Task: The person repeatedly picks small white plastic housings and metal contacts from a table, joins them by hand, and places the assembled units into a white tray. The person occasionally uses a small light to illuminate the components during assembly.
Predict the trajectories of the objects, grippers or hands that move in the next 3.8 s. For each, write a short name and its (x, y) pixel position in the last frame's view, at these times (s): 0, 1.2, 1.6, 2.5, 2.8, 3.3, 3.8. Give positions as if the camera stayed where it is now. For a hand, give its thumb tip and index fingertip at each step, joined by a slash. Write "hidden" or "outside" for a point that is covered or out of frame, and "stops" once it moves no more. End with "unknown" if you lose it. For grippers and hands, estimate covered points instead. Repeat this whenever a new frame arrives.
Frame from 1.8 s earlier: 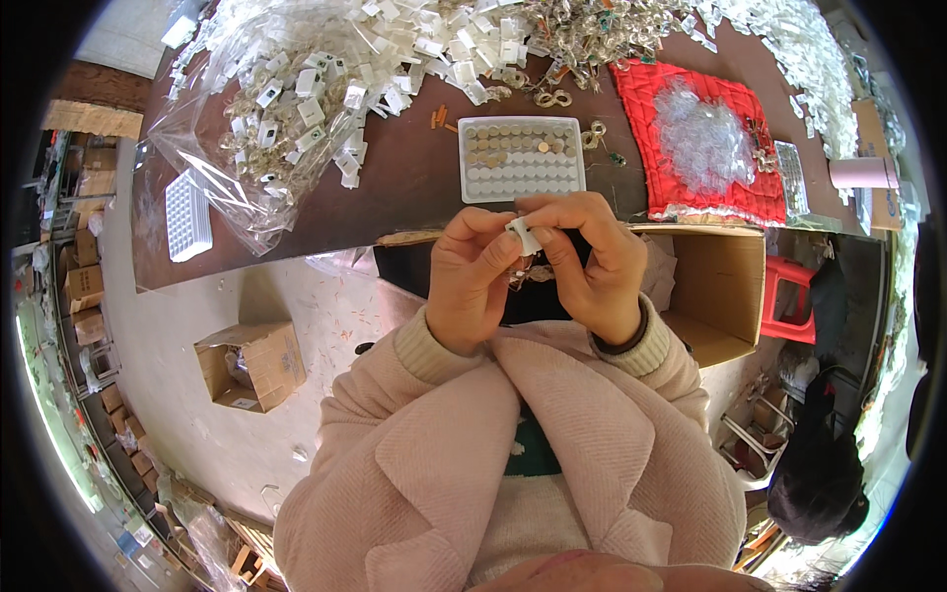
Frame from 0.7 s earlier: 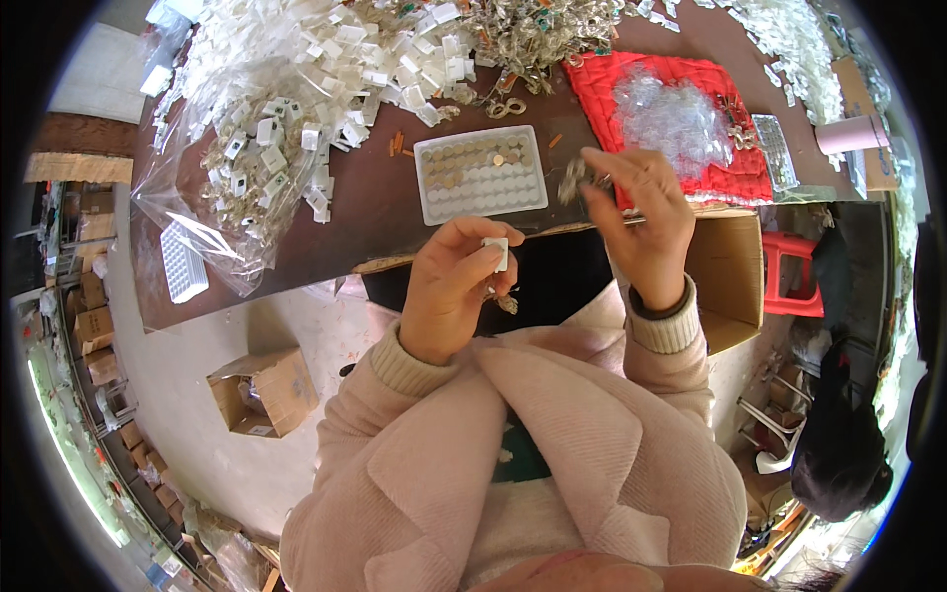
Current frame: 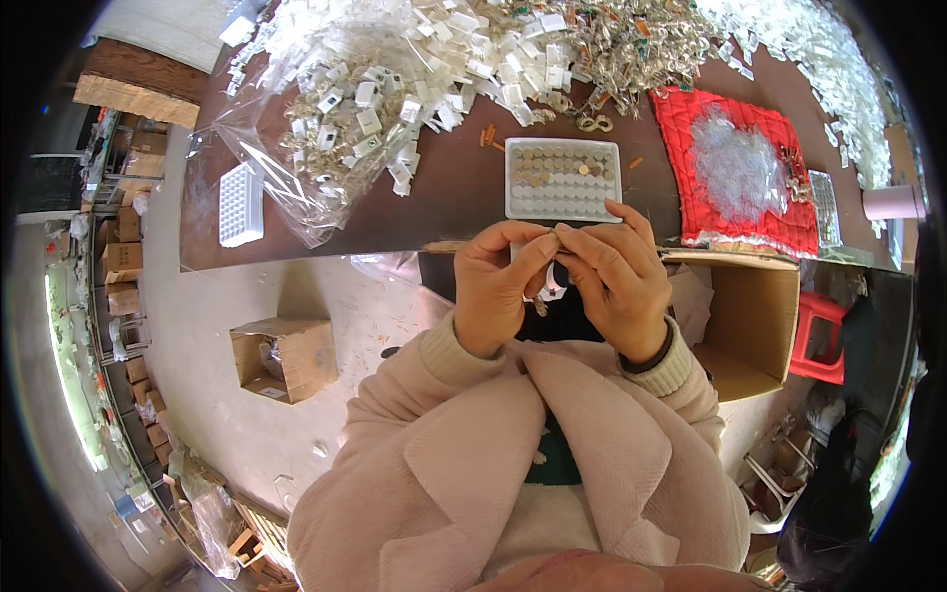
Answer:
white hinged plastic housing: hidden (556, 140) (571, 244) (515, 234) (520, 221) (518, 225) (516, 215)
metal keychain clasp with LED insert: hidden (626, 228) (605, 284) (570, 309) (561, 305) (529, 308) (518, 302)
left hand: (546, 244)/(548, 235) (549, 168)/(540, 144) (551, 254)/(562, 221) (532, 269)/(513, 245) (529, 263)/(511, 236) (513, 260)/(501, 240) (511, 234)/(506, 219)
right hand: (570, 255)/(564, 228) (625, 237)/(634, 220) (601, 262)/(605, 241) (556, 277)/(555, 255) (551, 269)/(552, 244) (545, 267)/(552, 249) (605, 201)/(602, 178)

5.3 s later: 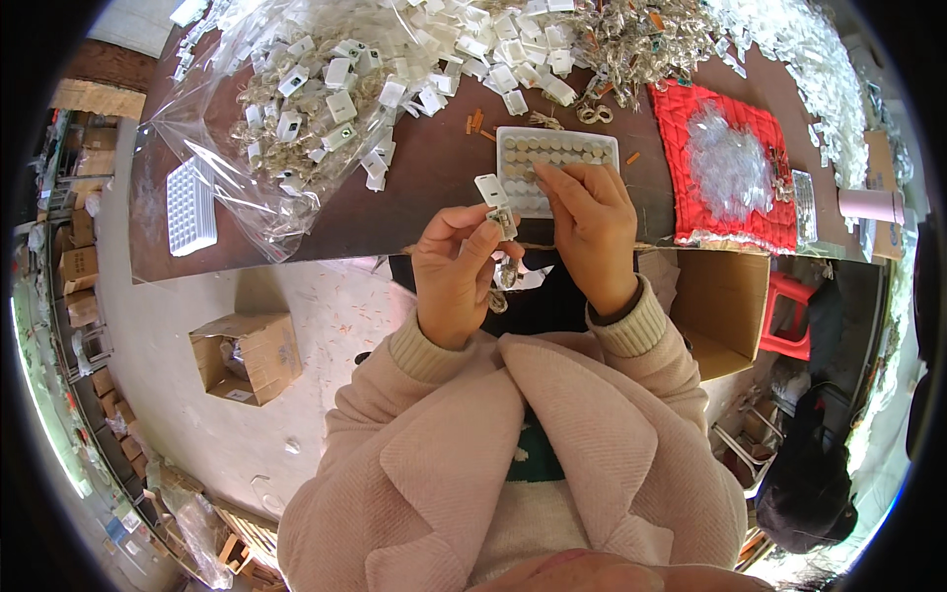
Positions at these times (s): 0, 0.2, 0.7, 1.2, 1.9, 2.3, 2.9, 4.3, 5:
white hinged plastic housing: (496, 204) (496, 202) (506, 214) (532, 228) (530, 249) (566, 252) (571, 242) (589, 257) (569, 260)
metal keychain clasp with LED insert: (499, 295) (494, 292) (498, 301) (515, 317) (522, 323) (558, 308) (560, 295) (561, 322) (543, 321)
left hand: (484, 225)/(486, 211) (481, 222)/(483, 209) (488, 230)/(495, 219) (510, 246)/(517, 232) (503, 224)/(528, 218) (547, 239)/(559, 240) (564, 236)/(565, 239) (568, 251)/(570, 230) (550, 266)/(553, 239)
right hand: (550, 190)/(541, 168) (548, 182)/(539, 167) (529, 236)/(525, 222) (553, 224)/(543, 200) (557, 266)/(557, 256) (649, 227)/(655, 207) (694, 181)/(697, 177) (618, 262)/(629, 231) (602, 267)/(606, 247)

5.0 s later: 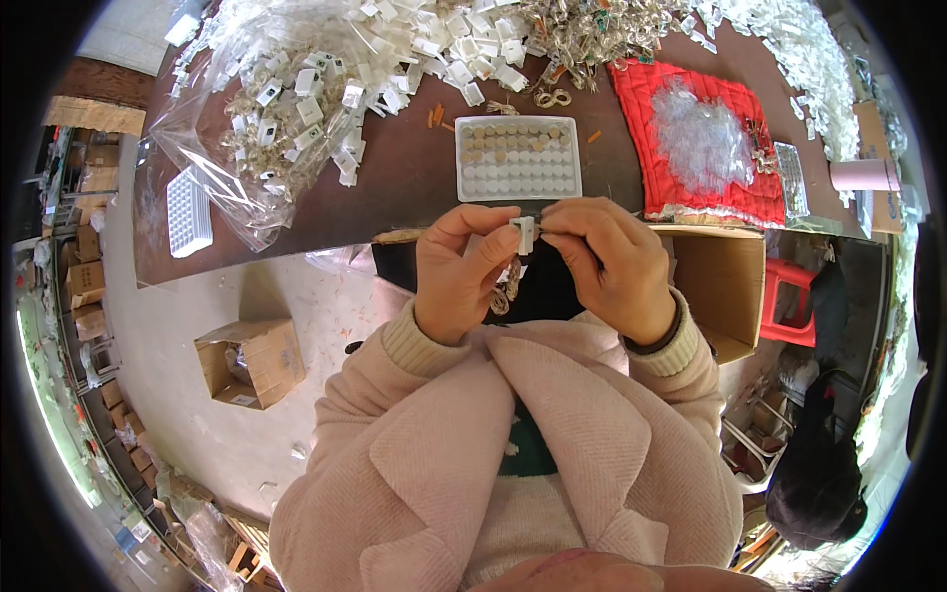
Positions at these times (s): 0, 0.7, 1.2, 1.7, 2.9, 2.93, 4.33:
white hinged plastic housing: (522, 234) (467, 204) (459, 200) hidden (467, 240) (467, 242) (459, 244)
white hinged plastic housing: hidden (504, 75) (502, 120) (439, 184) (499, 223) (502, 232) (504, 232)
metal keychain clasp with LED insert: (502, 296) (470, 265) (482, 271) (466, 270) hidden hidden hidden
left hand: (505, 241)/(508, 216) (450, 195)/(467, 178) (477, 192)/(484, 170) (450, 196)/(462, 179) (511, 234)/(512, 199) (509, 236)/(510, 202) (506, 253)/(483, 228)
right hand: (557, 240)/(555, 217) (522, 125)/(527, 98) (538, 119)/(534, 112) (539, 99)/(511, 94) (579, 212)/(566, 163) (589, 221)/(571, 165) (546, 269)/(530, 239)

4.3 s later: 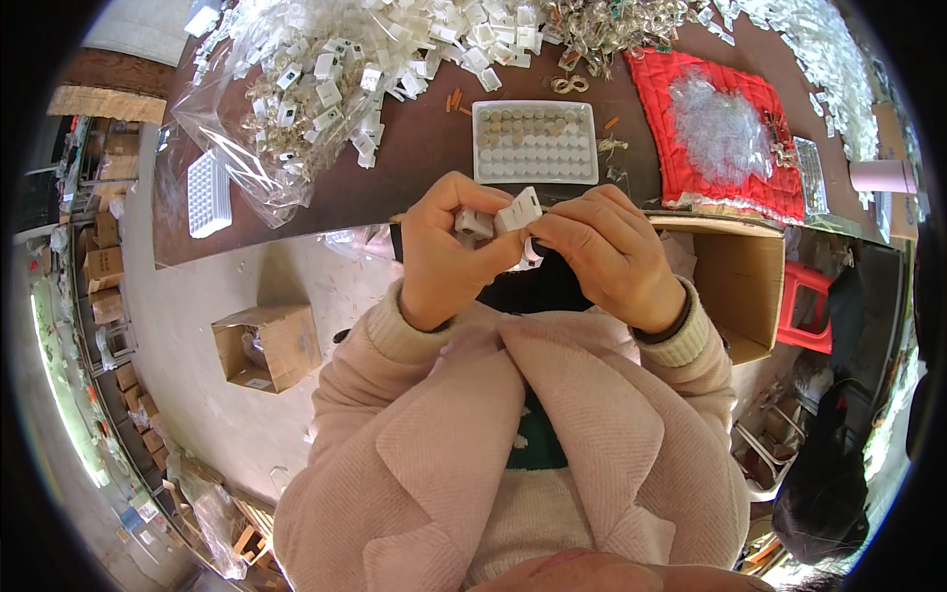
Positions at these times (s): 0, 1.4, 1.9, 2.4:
white hinged plastic housing: (473, 223) (457, 232) stops
white hinged plastic housing: (518, 212) (486, 199) (478, 186) (489, 190)
left hand: (520, 234)/(498, 208) (506, 238)/(477, 208) (494, 229)/(466, 207) (498, 224)/(466, 207)
right hand: (560, 251)/(544, 219) (533, 229)/(531, 210) (520, 235)/(516, 210) (526, 226)/(542, 203)

